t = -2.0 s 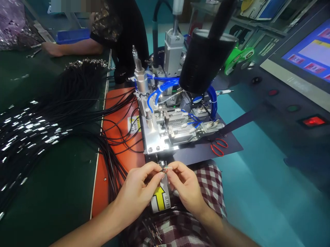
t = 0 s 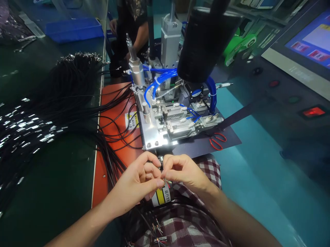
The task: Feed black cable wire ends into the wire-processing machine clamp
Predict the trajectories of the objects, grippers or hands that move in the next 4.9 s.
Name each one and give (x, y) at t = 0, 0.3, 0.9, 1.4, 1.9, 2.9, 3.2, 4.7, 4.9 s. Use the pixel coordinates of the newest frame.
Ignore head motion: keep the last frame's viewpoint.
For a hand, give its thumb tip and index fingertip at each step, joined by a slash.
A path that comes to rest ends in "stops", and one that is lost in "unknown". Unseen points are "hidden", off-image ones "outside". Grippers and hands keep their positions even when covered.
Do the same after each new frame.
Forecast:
black cable with stripped colored wire ends: (165, 180) (164, 176) (163, 171) (164, 176) (165, 176) (163, 169) (162, 169) (162, 159) (161, 159)
left hand: (165, 180)/(159, 168) (165, 174)/(161, 167) (163, 171)/(161, 166) (166, 175)/(162, 170) (167, 176)/(165, 179) (165, 168)/(162, 176) (165, 170)/(162, 178) (152, 167)/(161, 160) (151, 167)/(161, 160)
right hand: (162, 176)/(165, 177) (168, 164)/(170, 172) (165, 171)/(167, 173) (165, 169)/(168, 176) (165, 167)/(168, 174) (166, 167)/(166, 172) (164, 169)/(165, 172) (164, 155)/(167, 160) (164, 155)/(168, 160)

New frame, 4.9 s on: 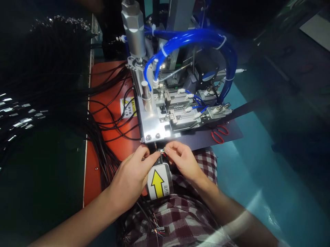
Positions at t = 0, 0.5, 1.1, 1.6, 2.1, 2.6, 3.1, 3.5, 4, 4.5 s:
left hand: (149, 162)/(161, 153) (150, 162)/(161, 153) (148, 162)/(160, 154) (148, 163)/(159, 154) (147, 162)/(159, 153) (149, 161)/(159, 154) (150, 160)/(158, 154) (144, 167)/(155, 153) (141, 169)/(152, 155) (150, 165)/(159, 154)
right hand: (164, 148)/(167, 153) (164, 148)/(167, 154) (166, 148)/(166, 153) (167, 146)/(168, 152) (163, 146)/(165, 152) (165, 155)/(166, 160) (166, 148)/(167, 154) (164, 146)/(165, 153) stops

